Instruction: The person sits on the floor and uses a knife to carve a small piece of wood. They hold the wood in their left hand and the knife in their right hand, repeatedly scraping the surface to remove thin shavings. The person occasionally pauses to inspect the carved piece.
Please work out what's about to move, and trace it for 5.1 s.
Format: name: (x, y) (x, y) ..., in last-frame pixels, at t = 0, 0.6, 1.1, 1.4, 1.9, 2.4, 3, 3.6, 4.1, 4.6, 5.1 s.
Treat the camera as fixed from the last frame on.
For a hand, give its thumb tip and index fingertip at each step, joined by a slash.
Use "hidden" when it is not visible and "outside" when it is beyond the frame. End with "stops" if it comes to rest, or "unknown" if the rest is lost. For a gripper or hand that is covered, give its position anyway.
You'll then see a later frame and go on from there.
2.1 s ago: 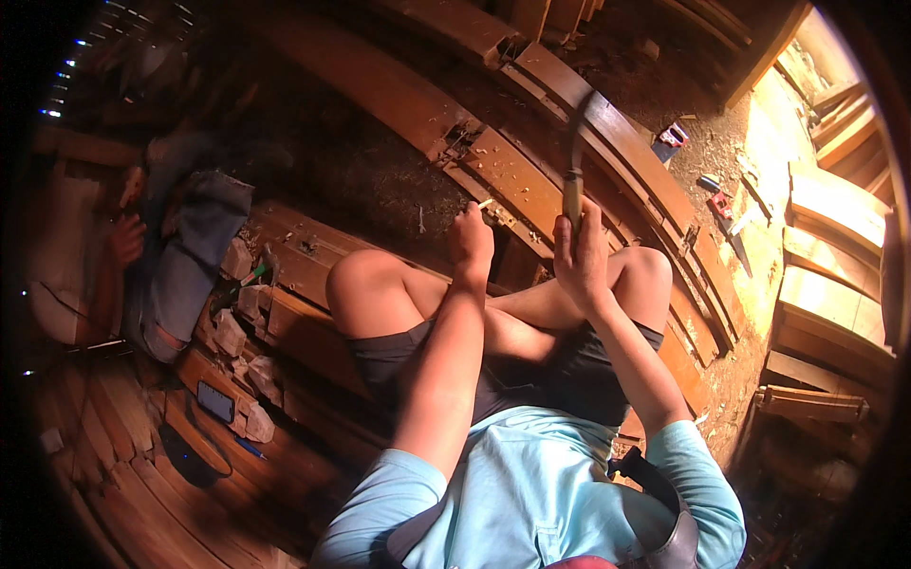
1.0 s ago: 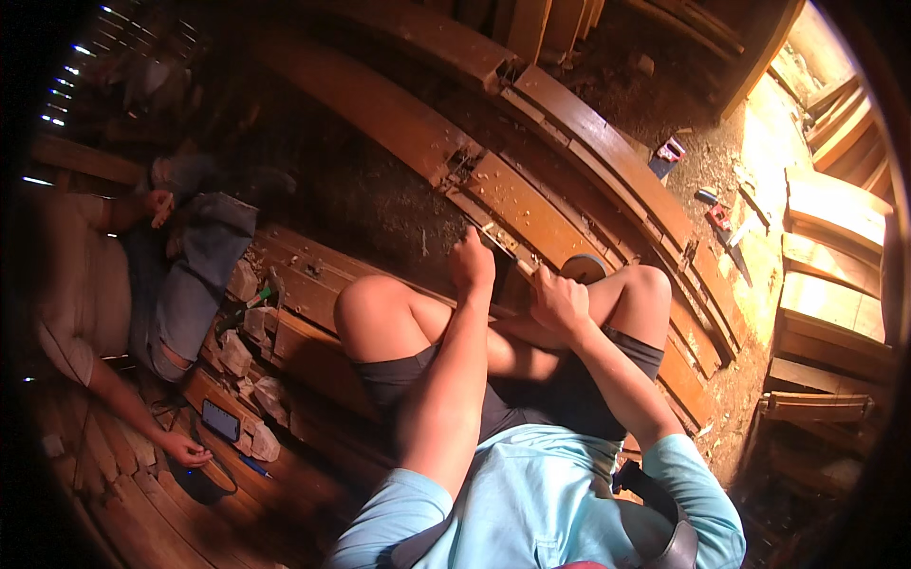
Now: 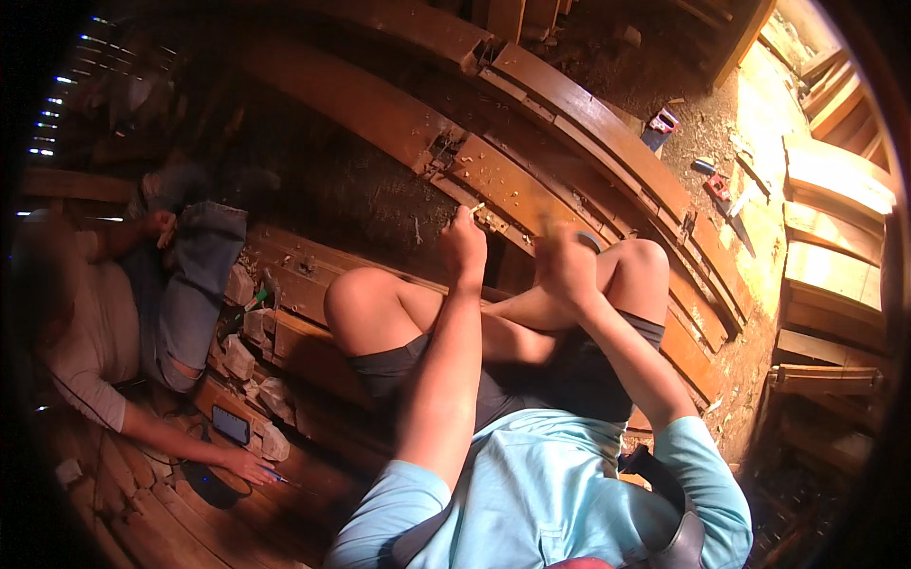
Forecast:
curved knife with wooden handle: (545, 211) (516, 164) (508, 234) (538, 185) (504, 229) (507, 234) (509, 233) (506, 217) (470, 250) (486, 214) (491, 221)
small pale wood piece: (475, 209) (476, 209) (471, 210) (476, 208) (474, 211) (475, 207) (478, 207) (468, 180) (427, 205) (441, 196) (458, 205)
left hand: (470, 215)/(470, 216) (466, 217)/(467, 217) (468, 215)/(468, 215) (468, 217)/(468, 218) (469, 216)/(469, 216) (470, 215)/(468, 216) (468, 202)/(484, 219) (476, 196)/(476, 199) (427, 220)/(429, 219) (441, 215)/(444, 212) (451, 224)/(460, 218)
right hand: (547, 250)/(557, 242) (536, 227)/(551, 216) (537, 267)/(546, 264) (533, 243)/(550, 231) (528, 259)/(544, 258) (536, 261)/(547, 258) (530, 262)/(546, 261) (525, 249)/(537, 243) (492, 278)/(498, 273) (510, 248)/(524, 232) (508, 249)/(521, 228)

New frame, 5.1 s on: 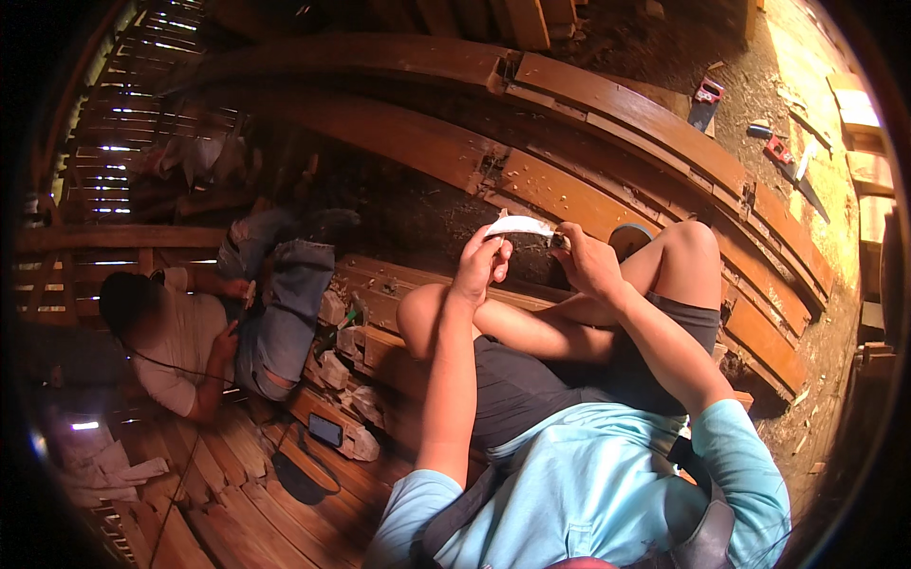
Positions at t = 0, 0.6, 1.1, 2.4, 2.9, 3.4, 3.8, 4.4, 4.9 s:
curved knife with wooden handle: (538, 228) (533, 236) (529, 244) (527, 259) (526, 263) (579, 183) (538, 249) (552, 246) (567, 241)
small pale wood piece: (503, 218) (503, 223) (506, 235) (515, 255) (518, 255) (559, 281) (526, 245) (543, 255) (552, 245)
left hand: (498, 236)/(507, 229) (500, 238)/(505, 230) (510, 252)/(513, 239) (517, 269)/(526, 275) (512, 264)/(521, 278) (541, 280)/(545, 295) (520, 256)/(532, 265) (554, 255)/(557, 266) (561, 256)/(560, 262)
right hand: (557, 251)/(566, 230) (552, 261)/(548, 232) (552, 263)/(541, 244) (553, 277)/(539, 253) (551, 283)/(532, 258) (583, 216)/(575, 197) (558, 265)/(548, 241) (563, 253)/(561, 243) (571, 247)/(573, 233)

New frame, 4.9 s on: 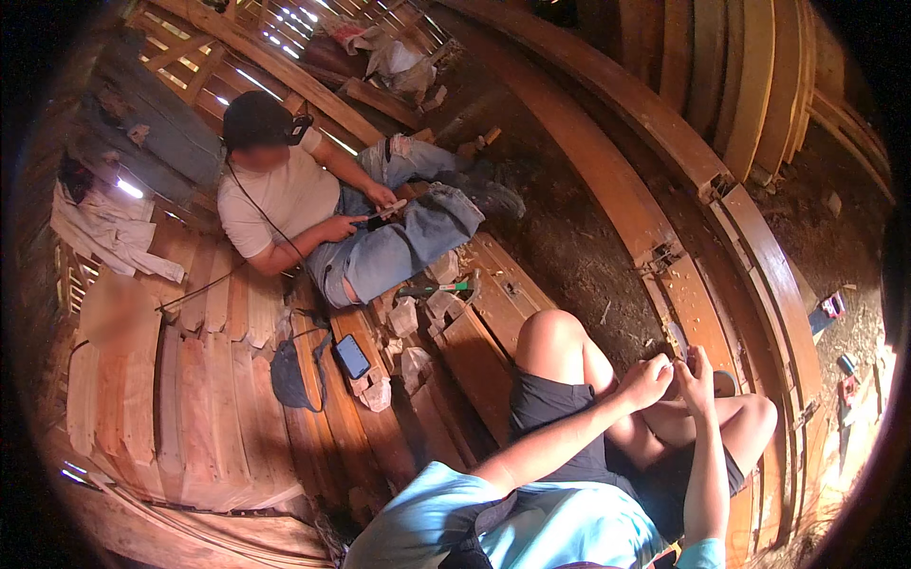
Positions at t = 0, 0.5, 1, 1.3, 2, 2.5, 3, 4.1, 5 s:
curved knife with wooden handle: (678, 356) (679, 354) (672, 352) (670, 350) (670, 353) (659, 353) (656, 353) (664, 346) (662, 356)
small pale wood piece: (668, 351) (660, 361) (660, 361) (660, 360) (660, 360) (644, 333) (643, 332) (657, 333) (647, 330)
left hand: (669, 364)/(663, 368) (661, 374)/(662, 369) (661, 374)/(662, 370) (661, 373)/(661, 369) (660, 375)/(657, 368) (640, 338)/(639, 338) (640, 341)/(641, 334) (651, 343)/(652, 348) (647, 343)/(649, 339)
right hand: (677, 362)/(685, 353) (674, 367)/(680, 356) (673, 372)/(678, 361) (671, 370)/(677, 360) (673, 366)/(677, 356) (662, 365)/(667, 359) (662, 365)/(665, 358) (669, 364)/(671, 343) (667, 366)/(671, 358)

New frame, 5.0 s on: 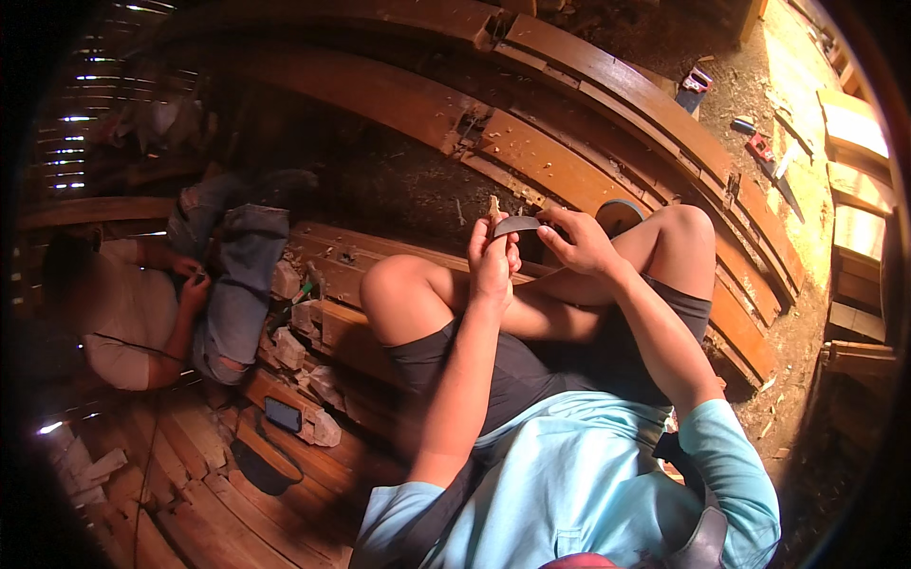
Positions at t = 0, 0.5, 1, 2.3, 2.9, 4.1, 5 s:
curved knife with wooden handle: (530, 223) (528, 215) (534, 209) (521, 212) (525, 219) (536, 196) (546, 205)
small pale wood piece: (494, 209) (500, 203) (505, 198) (508, 203) (512, 209) (522, 184) (517, 214)
left hand: (502, 222)/(502, 216) (508, 219)/(509, 217) (510, 209)/(510, 207) (502, 223)/(499, 202) (513, 230)/(513, 215) (525, 205)/(530, 200) (511, 213)/(521, 217)
right hand: (542, 230)/(542, 219) (540, 221)/(554, 233) (542, 227)/(549, 223) (532, 224)/(523, 196) (534, 227)/(535, 213) (532, 197)/(553, 191) (560, 218)/(563, 207)

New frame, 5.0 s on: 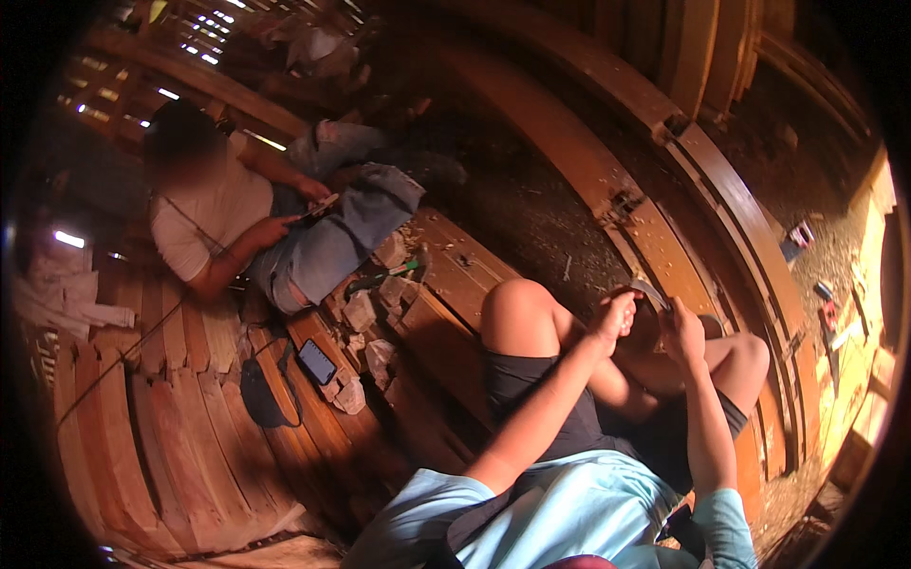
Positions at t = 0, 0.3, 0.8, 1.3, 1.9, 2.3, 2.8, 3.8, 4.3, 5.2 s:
curved knife with wooden handle: (656, 297) (689, 284) (679, 288) (676, 285) (652, 282) (657, 283) (652, 284) (661, 276) (735, 250) (648, 269)
small pale wood piece: (635, 294) (642, 293) (649, 316) (649, 297) (639, 247) (641, 252) (637, 256) (640, 248) stops
left hand: (631, 292)/(636, 299) (642, 298)/(644, 312) (649, 316)/(644, 313) (641, 291)/(637, 296) (635, 249)/(636, 250) (641, 251)/(639, 254) (637, 255)/(635, 255) stops
right hand: (662, 313)/(667, 305) (677, 309)/(676, 300) (661, 309)/(660, 313) (661, 301)/(664, 307) (651, 320)/(660, 302) (657, 317)/(666, 301) (655, 321)/(666, 307) (661, 319)/(672, 302) (703, 291)/(720, 267) (653, 307)/(665, 306)

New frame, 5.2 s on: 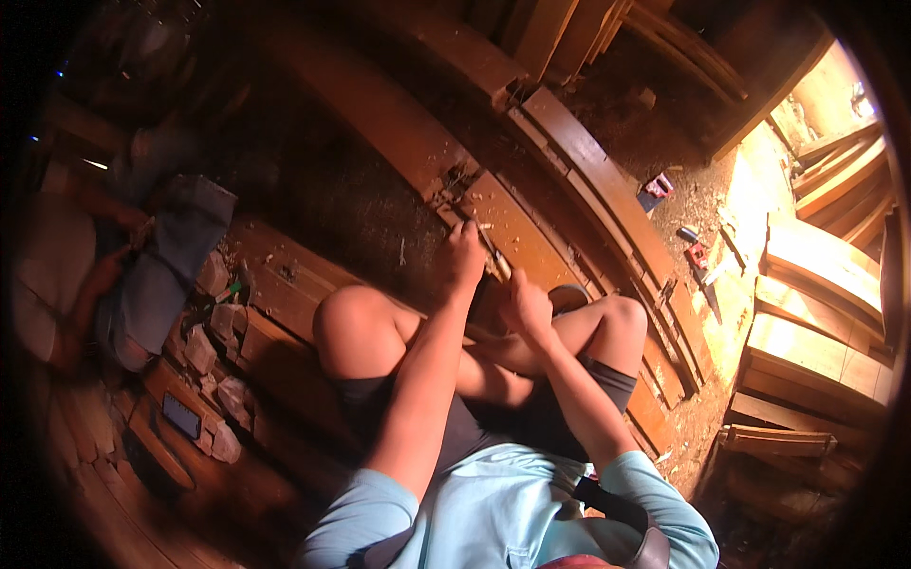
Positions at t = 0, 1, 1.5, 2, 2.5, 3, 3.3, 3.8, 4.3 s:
small pale wood piece: (483, 226) (479, 228) (487, 228) (495, 228) (489, 229) (483, 237) (490, 238) (487, 245) (484, 229)
left hand: (470, 234)/(472, 230) (471, 240)/(473, 234) (486, 235)/(490, 231) (494, 239)/(497, 230) (486, 240)/(486, 232) (482, 241)/(483, 239) (486, 241)/(488, 240) (485, 250)/(485, 247) (481, 230)/(480, 226)

